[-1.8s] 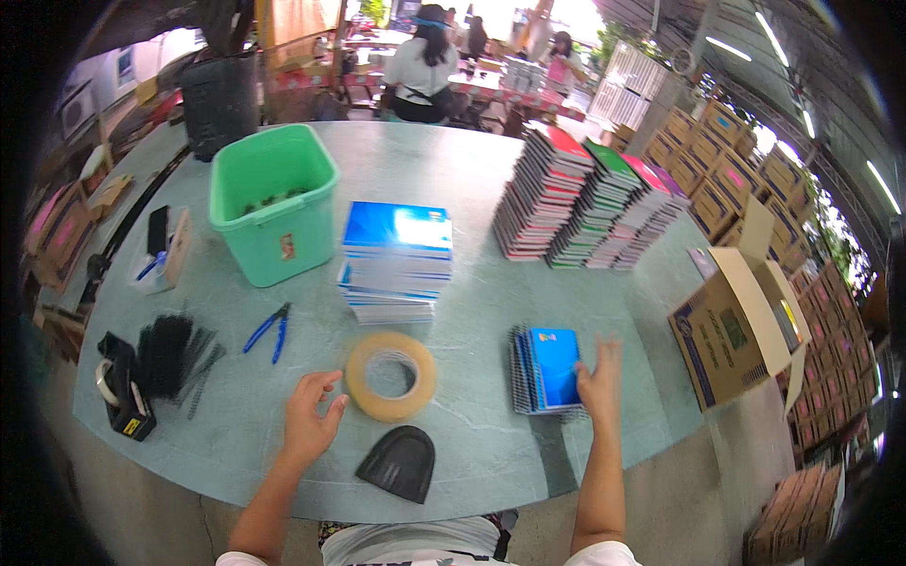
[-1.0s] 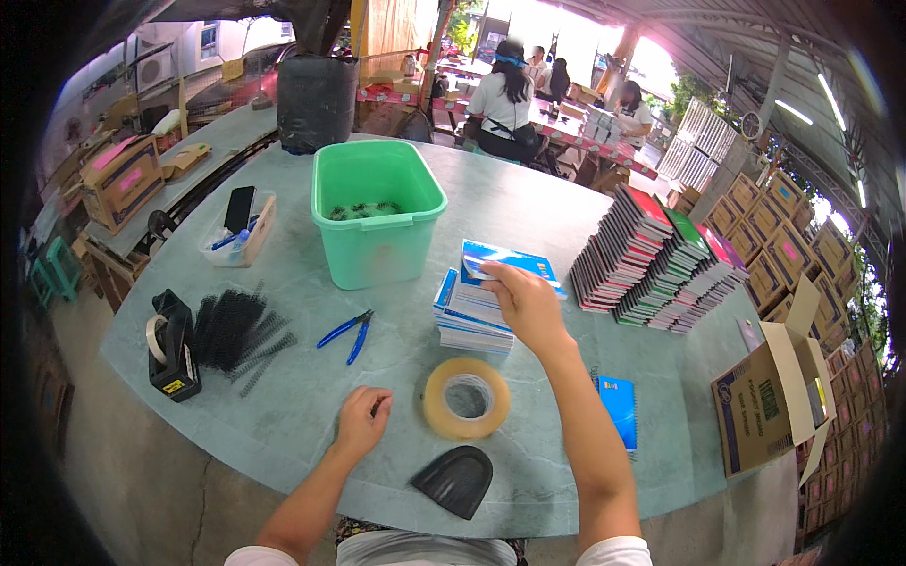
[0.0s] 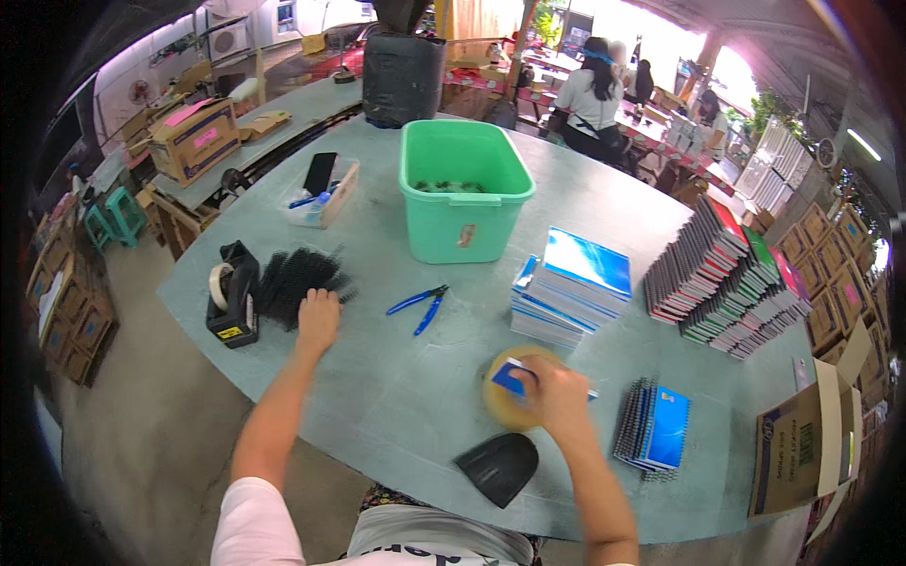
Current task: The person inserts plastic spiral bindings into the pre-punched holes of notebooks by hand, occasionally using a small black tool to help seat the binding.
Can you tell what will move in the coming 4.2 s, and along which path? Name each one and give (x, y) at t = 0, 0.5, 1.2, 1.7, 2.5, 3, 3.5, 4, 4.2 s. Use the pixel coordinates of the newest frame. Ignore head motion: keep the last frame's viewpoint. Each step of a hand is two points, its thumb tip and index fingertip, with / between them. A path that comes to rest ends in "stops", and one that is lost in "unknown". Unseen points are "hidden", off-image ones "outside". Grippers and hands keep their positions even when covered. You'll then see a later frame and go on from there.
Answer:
blue pocket notebook: (538, 385) (535, 385) (535, 382) (537, 383) (535, 384) (548, 384) (520, 382) (531, 386) (530, 390)
black spiral binding coil: (320, 294) (361, 317) (445, 358) (452, 361) (457, 361) (462, 353) (446, 359) (470, 342) (468, 344)
black rounded rubber tool: (500, 467) (500, 467) (500, 467) (500, 467) (500, 467) (500, 467) (497, 477) (503, 388) (500, 380)
left hand: (343, 311)/(335, 299) (400, 338)/(405, 324) (470, 368)/(465, 352) (492, 365)/(491, 352) (491, 368)/(491, 350) (483, 369)/(477, 355) (501, 457)/(513, 433) (486, 376)/(514, 358) (489, 383)/(514, 364)
right hand: (516, 376)/(524, 367) (517, 376)/(518, 366) (517, 370)/(518, 360) (518, 374)/(514, 359) (515, 374)/(513, 364) (511, 365)/(517, 352) (537, 387)/(540, 370) (546, 396)/(549, 382) (546, 398)/(547, 384)

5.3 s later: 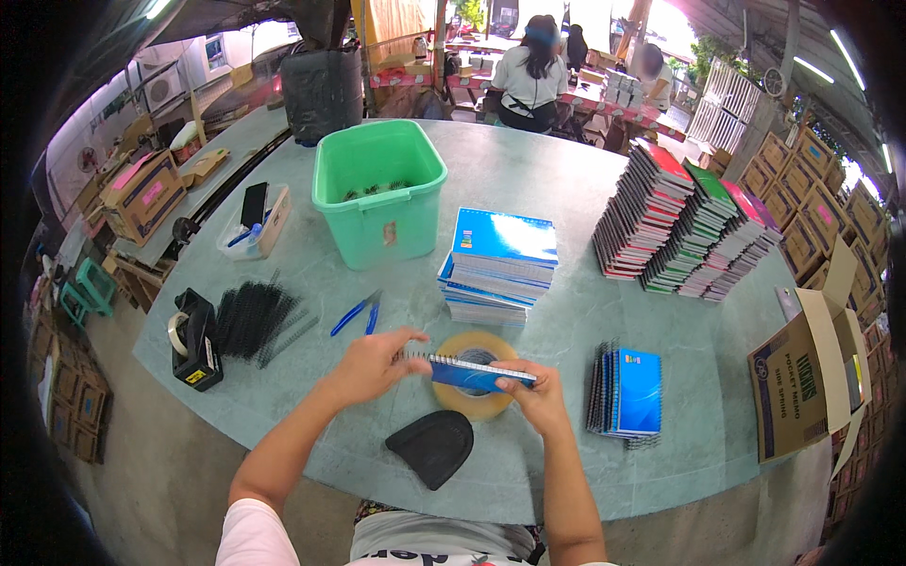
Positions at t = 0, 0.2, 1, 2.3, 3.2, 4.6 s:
black spiral binding coil: (396, 354) (396, 354) (400, 350) (452, 356) (451, 350) (452, 370)
black rounded rubber tool: (433, 447) (433, 447) (446, 430) (465, 367) (485, 464) (474, 457)
left hand: (426, 365)/(418, 350) (428, 365)/(420, 358) (440, 432)/(448, 397) (455, 367)/(472, 341) (493, 441)/(491, 425) (474, 386)/(466, 367)

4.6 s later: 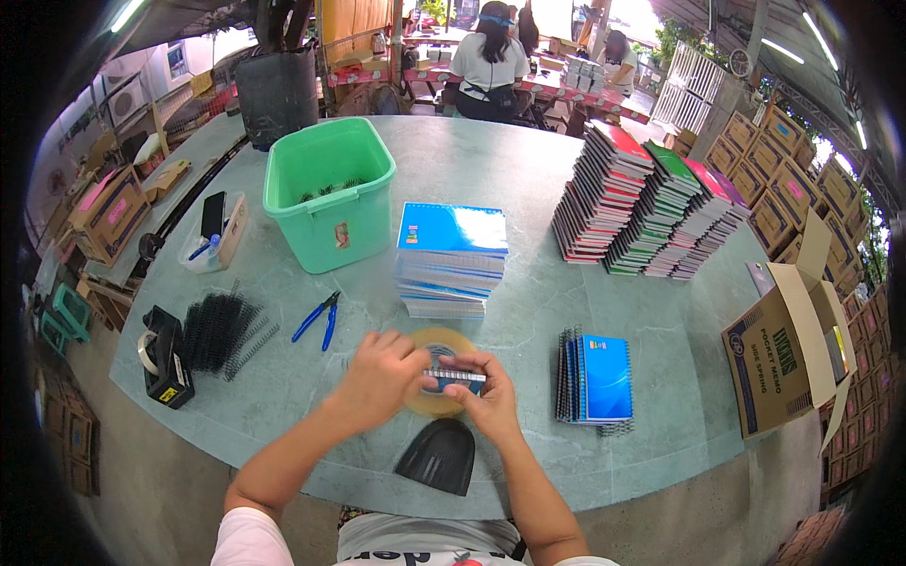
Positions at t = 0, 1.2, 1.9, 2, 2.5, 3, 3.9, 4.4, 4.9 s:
blue pocket notebook: (442, 379) (444, 387) (445, 385) (444, 384) (442, 384) (443, 375) (422, 366) stops
black spiral binding coil: (408, 369) (406, 367) (413, 358) (413, 362) (413, 359) stops
left hand: (431, 384)/(422, 366) (451, 382)/(460, 364) (442, 376)/(433, 363) (439, 380)/(433, 366) (446, 379)/(438, 366) (438, 377)/(433, 358) (473, 383)/(473, 369) stops
right hand: (454, 380)/(450, 364) (484, 370)/(458, 362) (464, 375)/(459, 358) (463, 375)/(460, 358) (462, 377)/(470, 360) (466, 374)/(461, 359) (469, 376)/(461, 375) stops

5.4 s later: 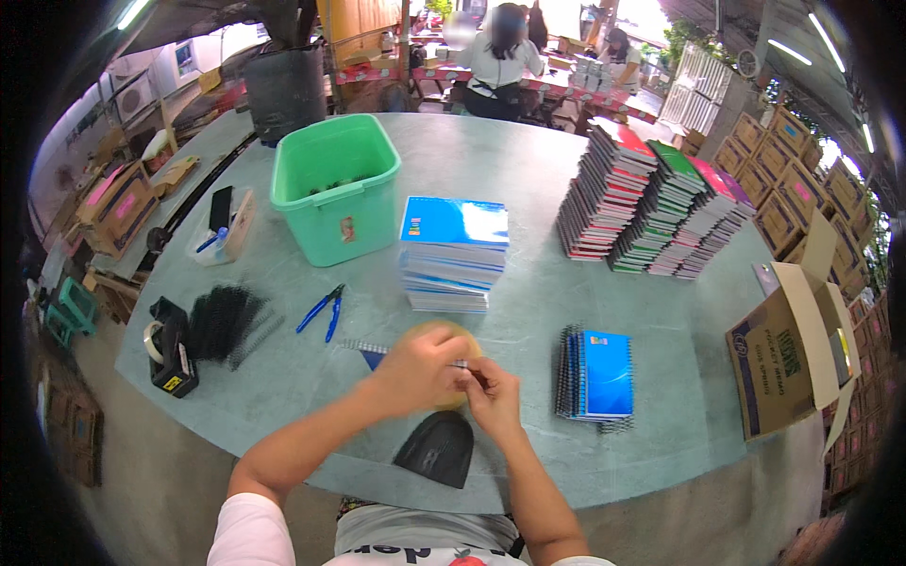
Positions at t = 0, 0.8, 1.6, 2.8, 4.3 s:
blue pocket notebook: (411, 365) (620, 347) (603, 372) stops
blue pocket notebook: (454, 222) (454, 222) (454, 222) (441, 373) (432, 363)
black spiral binding coil: (406, 355) (609, 349) (627, 374) stops
left hand: (451, 372)/(451, 357) (487, 391)/(497, 368) (382, 380)/(381, 375) (395, 375)/(396, 355) (379, 363)/(375, 351)
right hand: (462, 372)/(463, 363) (598, 401)/(609, 365) (438, 259)/(428, 227) (453, 379)/(455, 368) (447, 372)/(448, 353)

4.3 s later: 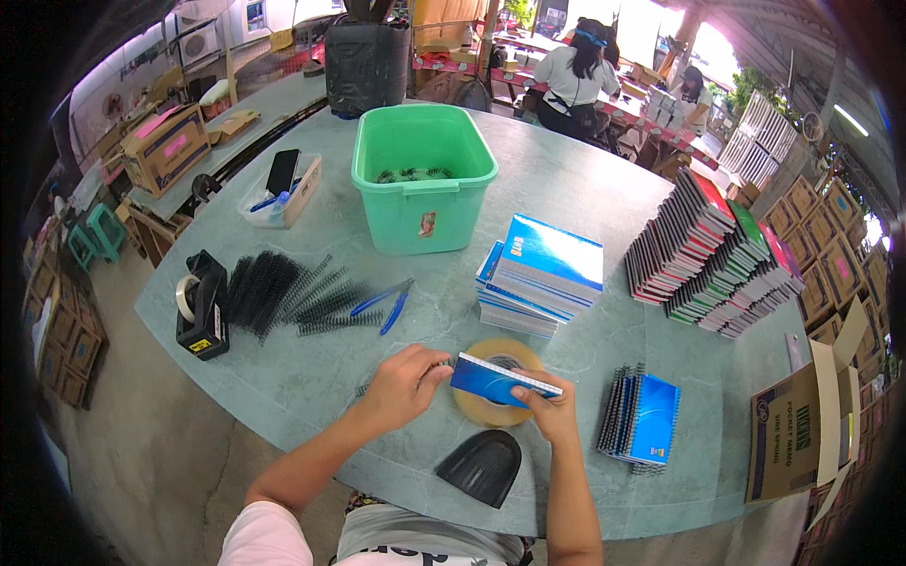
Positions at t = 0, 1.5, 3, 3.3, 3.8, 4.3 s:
black spiral binding coil: (406, 375) (423, 354) (445, 370) (443, 369) (445, 356) (453, 368)
black rounded rubber tool: (481, 467) (440, 368) (467, 464) (467, 464) (469, 476) (483, 438)
left hand: (450, 374)/(447, 360) (444, 396)/(461, 366) (484, 387)/(485, 372) (483, 389)/(477, 376) (475, 457)/(490, 427) (475, 411)/(493, 396)

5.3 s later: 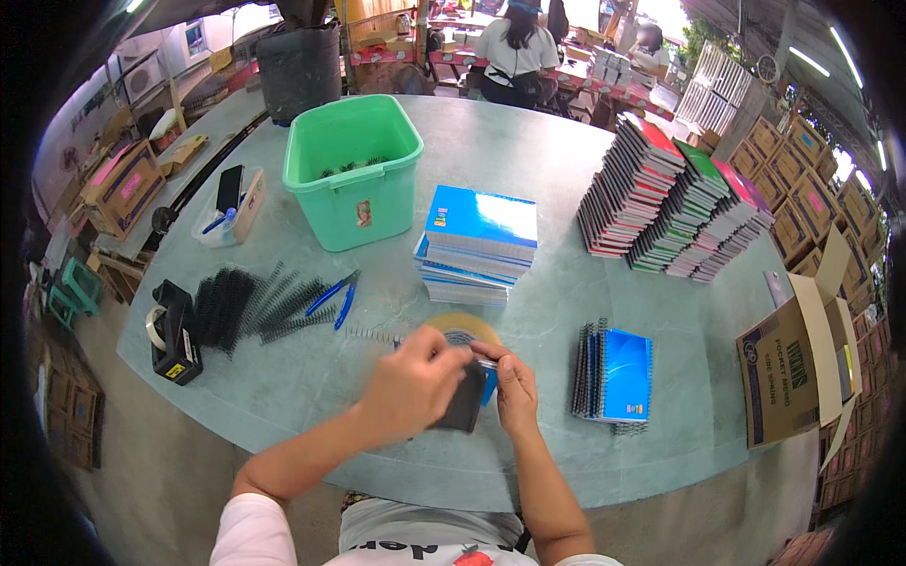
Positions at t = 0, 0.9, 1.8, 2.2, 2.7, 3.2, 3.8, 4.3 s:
black spiral binding coil: (408, 344) (411, 362) (415, 349) (415, 356) (414, 350) (426, 345) (435, 341) (436, 346)
black rounded rubber tool: (457, 398) (450, 458) stops
right hand: (505, 360)/(475, 348) (479, 380)/(484, 362) (473, 362)/(474, 353) (471, 371)/(473, 361) (468, 368)/(474, 356) (471, 366)/(474, 344) (481, 362)/(479, 345) (483, 362)/(482, 342)

